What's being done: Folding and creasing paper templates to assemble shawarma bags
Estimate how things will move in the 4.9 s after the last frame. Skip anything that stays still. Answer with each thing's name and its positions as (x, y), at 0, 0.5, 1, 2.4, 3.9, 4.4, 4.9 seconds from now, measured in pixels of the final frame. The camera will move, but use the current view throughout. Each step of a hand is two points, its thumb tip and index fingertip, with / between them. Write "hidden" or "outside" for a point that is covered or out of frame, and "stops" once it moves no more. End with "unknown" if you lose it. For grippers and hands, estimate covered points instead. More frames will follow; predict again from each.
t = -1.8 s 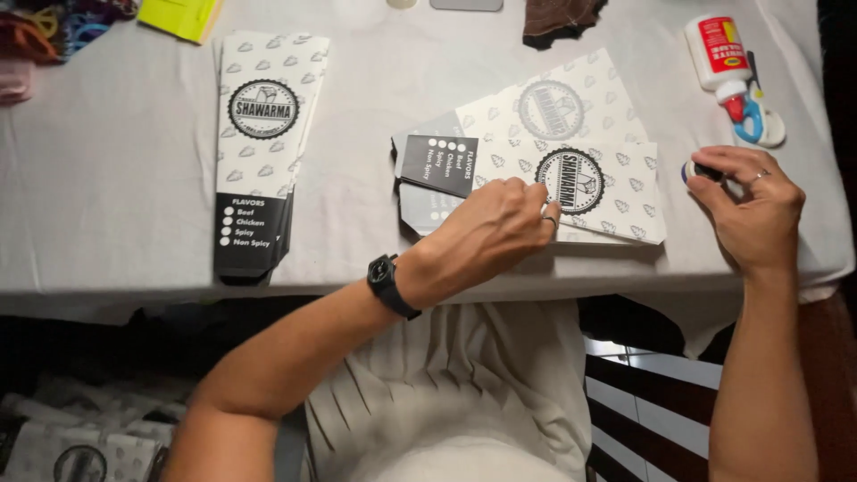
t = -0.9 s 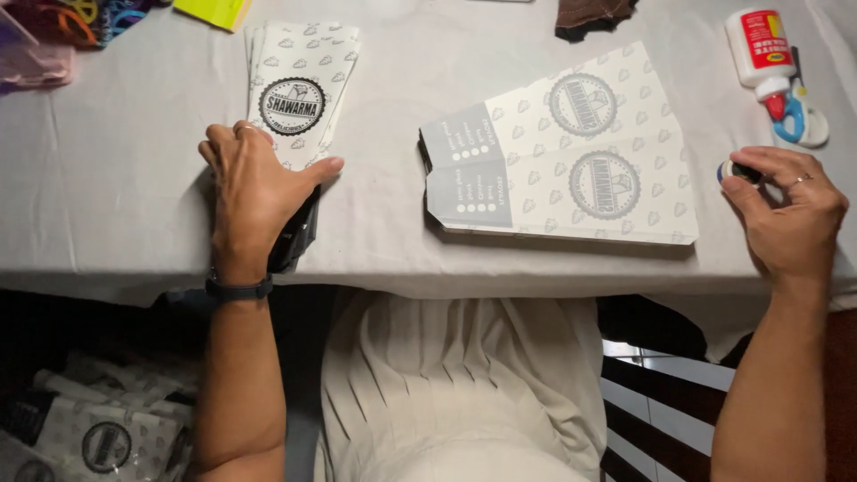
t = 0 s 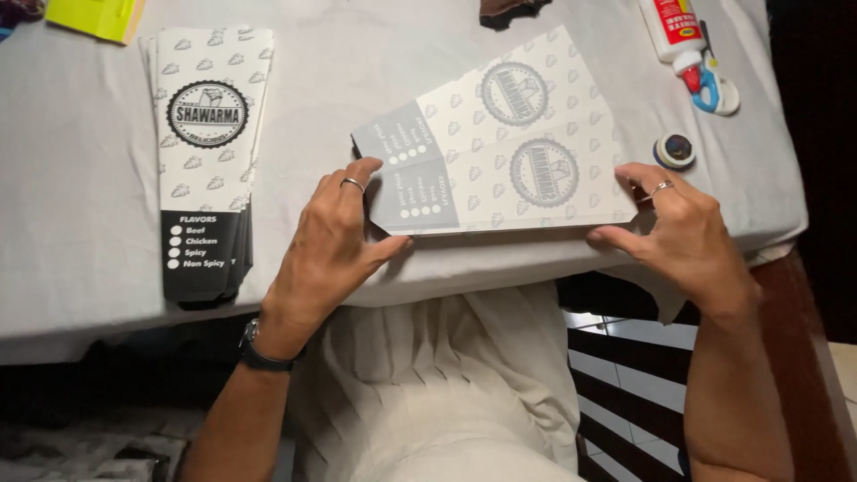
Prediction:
left hand: (406, 244)/(377, 163) (421, 243)/(386, 192) (418, 238)/(384, 194) (415, 233)/(384, 192) (419, 225)/(410, 223) (415, 226)/(401, 228) (408, 211)/(390, 222)
right hand: (595, 241)/(619, 173) (569, 246)/(585, 187) (529, 226)/(537, 212) (532, 224)/(534, 209) (500, 212)/(502, 218) (476, 217)/(479, 223) (471, 214)/(477, 214)

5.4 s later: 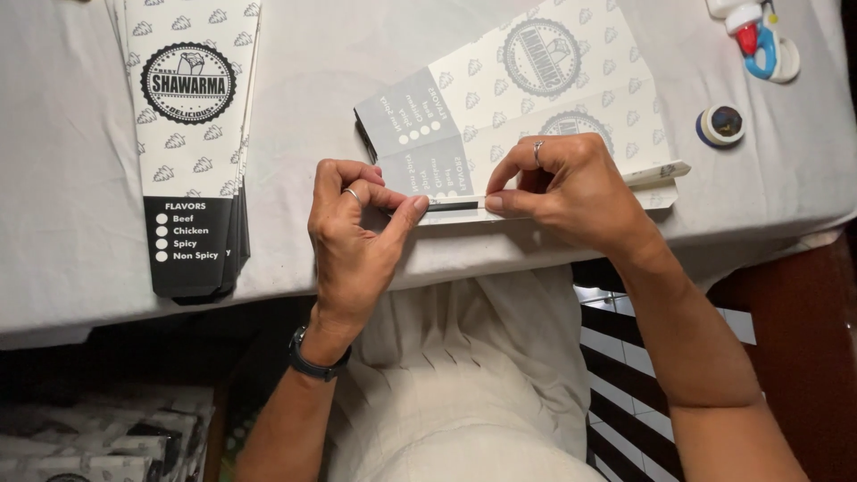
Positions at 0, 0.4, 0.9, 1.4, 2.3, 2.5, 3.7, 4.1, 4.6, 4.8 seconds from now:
small round jar with dark top: (719, 126) (719, 126) (719, 126) (719, 126) (719, 126) (719, 126) (610, 202) (680, 193) (664, 185) (563, 195)
left hand: (421, 194)/(398, 208) (444, 215)/(457, 207) (469, 245)/(486, 203) (509, 276)/(520, 197) (428, 223)/(537, 193) (423, 222)/(536, 193) (432, 226)/(540, 191) (429, 230)/(541, 189) (433, 240)/(540, 188) (446, 226)/(536, 183)
right hand: (488, 204)/(489, 194) (491, 203)/(493, 195) (554, 191)/(556, 192) (546, 195)/(559, 190) (613, 186)/(630, 181) (642, 186)/(659, 177) (597, 218)/(607, 190) (652, 202)/(676, 180) (633, 200)/(647, 177) (556, 214)/(561, 184)

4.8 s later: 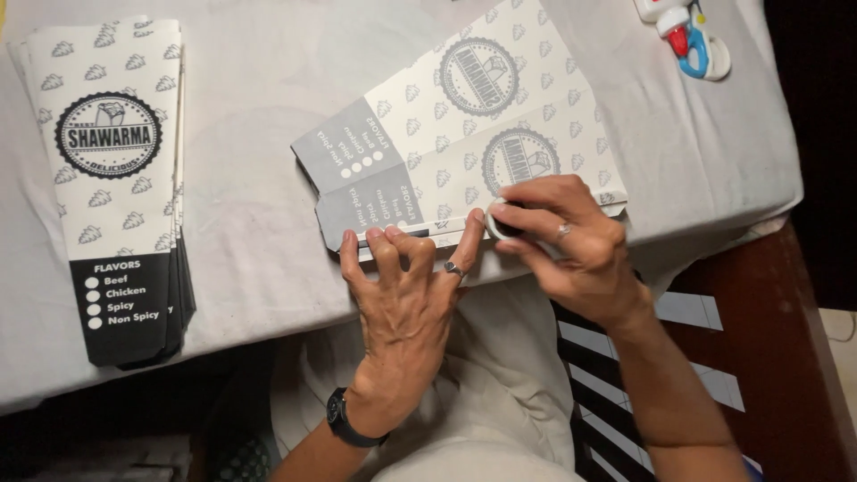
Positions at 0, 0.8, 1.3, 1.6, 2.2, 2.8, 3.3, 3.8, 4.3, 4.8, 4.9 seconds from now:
shawarma paper bag template: (463, 139) (456, 143) (455, 150) (458, 141) (457, 142) (461, 144) (461, 150) (462, 149) (484, 86) (447, 137) (450, 134)
small round jar with dark top: (505, 221) (484, 228) (417, 236) (389, 240) (323, 248) (270, 254) (262, 256) stops
left hand: (395, 260)/(478, 211) (478, 281)/(419, 230) (472, 299)/(433, 220) (485, 248)/(470, 227) (471, 240)/(452, 219) (310, 244)/(305, 231) (355, 248)/(359, 260) (380, 207)/(389, 211) (436, 263)/(426, 246) (472, 248)/(426, 198) (477, 248)/(426, 198)
right hand: (503, 238)/(502, 210) (476, 248)/(470, 218) (472, 245)/(479, 219) (487, 238)/(486, 221) (487, 231)/(486, 223) (490, 243)/(490, 224) (491, 229)/(490, 221) (486, 217)/(491, 217) (547, 159)/(544, 170) (466, 185)/(469, 204) (465, 184)/(473, 185)

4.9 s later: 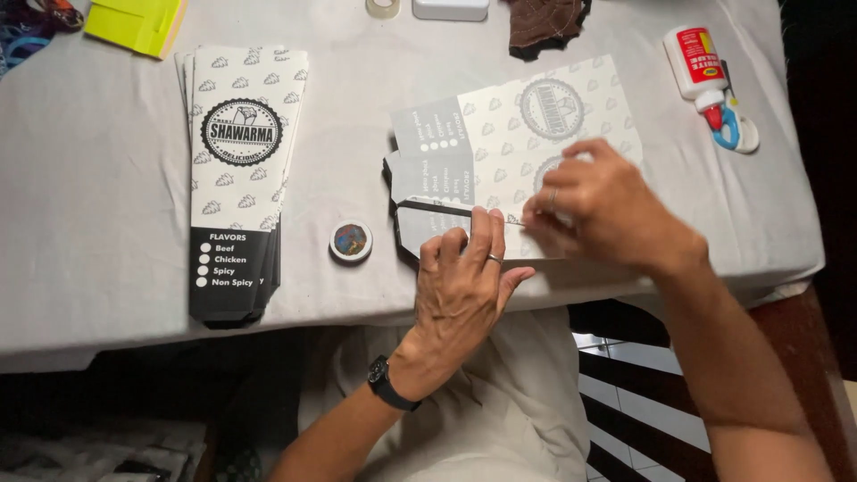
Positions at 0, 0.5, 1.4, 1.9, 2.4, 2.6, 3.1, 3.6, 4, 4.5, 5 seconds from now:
shawarma paper bag template: (522, 163) (530, 165) (527, 189) (534, 191) (537, 190) (536, 189) (536, 193) (538, 190) (537, 190) (539, 193) (538, 198)
small round jar with dark top: (351, 241) (351, 241) (351, 241) (351, 241) (351, 241) (351, 241) (351, 241) (351, 241) (351, 241) (342, 251) (485, 179)
left hand: (532, 264)/(496, 214) (533, 268)/(499, 216) (452, 208)/(454, 207) (447, 213)/(453, 212) (452, 214)/(456, 214) (463, 209)/(459, 215) (457, 205)/(467, 232) (537, 256)/(493, 220) (555, 275)/(532, 215) (486, 228)/(476, 205) (533, 309)/(541, 248)
right hand: (528, 207)/(535, 209) (517, 86)/(521, 87) (514, 216)/(515, 219) (581, 229)/(583, 230) (620, 236)/(616, 235) (616, 226)/(616, 226) (637, 241)/(635, 234) (637, 252)/(619, 233) (610, 256)/(617, 234) (368, 268)/(346, 256) (488, 196)/(473, 173)

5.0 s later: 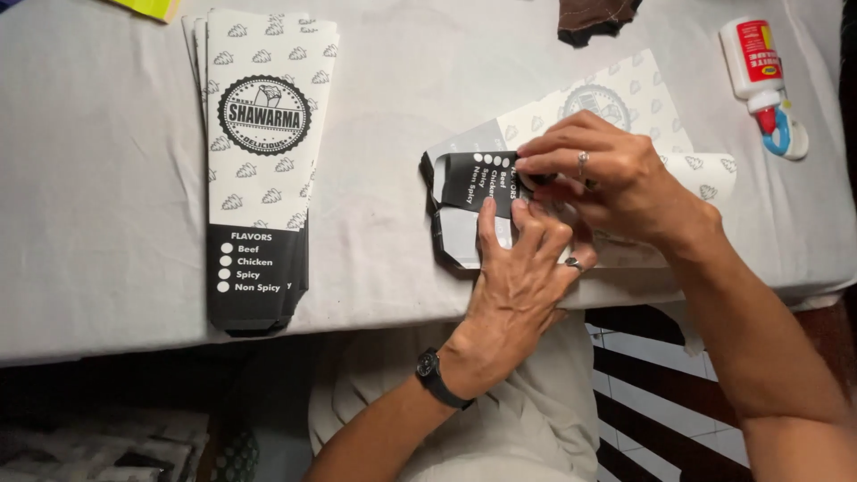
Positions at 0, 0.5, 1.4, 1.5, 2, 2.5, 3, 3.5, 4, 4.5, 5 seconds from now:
shawarma paper bag template: (576, 193) (578, 193) (574, 192) (575, 193) (574, 189) (580, 192) (592, 194) (587, 197) (306, 125) (260, 167) (269, 168)
small round jar with dark top: (534, 174) (552, 160) (609, 143) (687, 160) (699, 240) (448, 181) (726, 174) (727, 182) (722, 180) (739, 184) (739, 184)
left hand: (562, 308)/(577, 247) (557, 303)/(583, 230) (556, 312)/(577, 226) (558, 313)/(584, 222) (552, 312)/(594, 221) (559, 308)/(588, 241) (596, 302)/(601, 223) (540, 205)/(594, 210) (232, 166)/(260, 150) (289, 221)/(232, 190) (418, 231)/(379, 188)
right hand: (529, 191)/(518, 165) (549, 175)/(538, 155) (594, 171)/(587, 150) (662, 173)/(666, 151) (681, 257)/(686, 231) (441, 195)/(435, 181) (705, 182)/(713, 162) (718, 187)/(723, 164) (714, 187)/(724, 161) (664, 245)/(683, 211) (615, 262)/(626, 246)

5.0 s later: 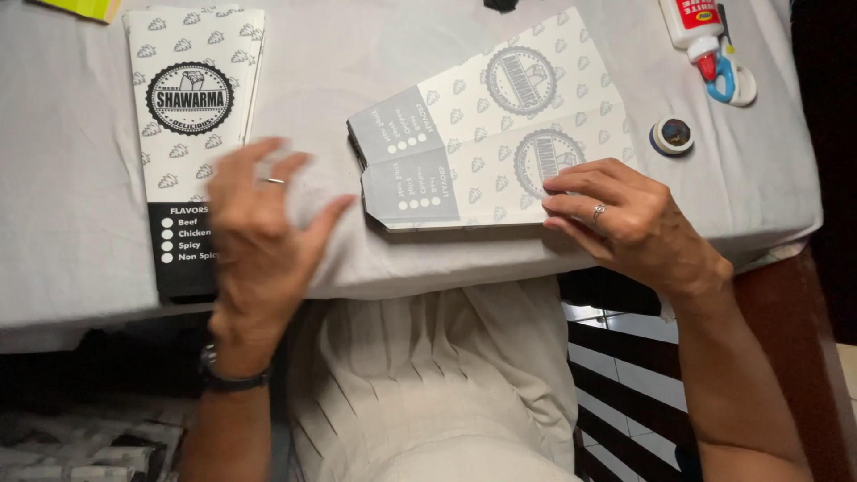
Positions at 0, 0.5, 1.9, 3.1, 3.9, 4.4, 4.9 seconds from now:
left hand: (351, 202)/(302, 160) (461, 225)/(437, 207) (432, 211)/(423, 209) (403, 199)/(385, 213) (436, 222)/(440, 209) (421, 240)/(458, 206) (421, 245)/(483, 201)
right hand: (542, 220)/(548, 202) (549, 220)/(551, 206) (474, 204)/(469, 211) (463, 202)/(472, 203) (463, 206)/(472, 203) (515, 197)/(520, 199) (514, 203)/(534, 200)

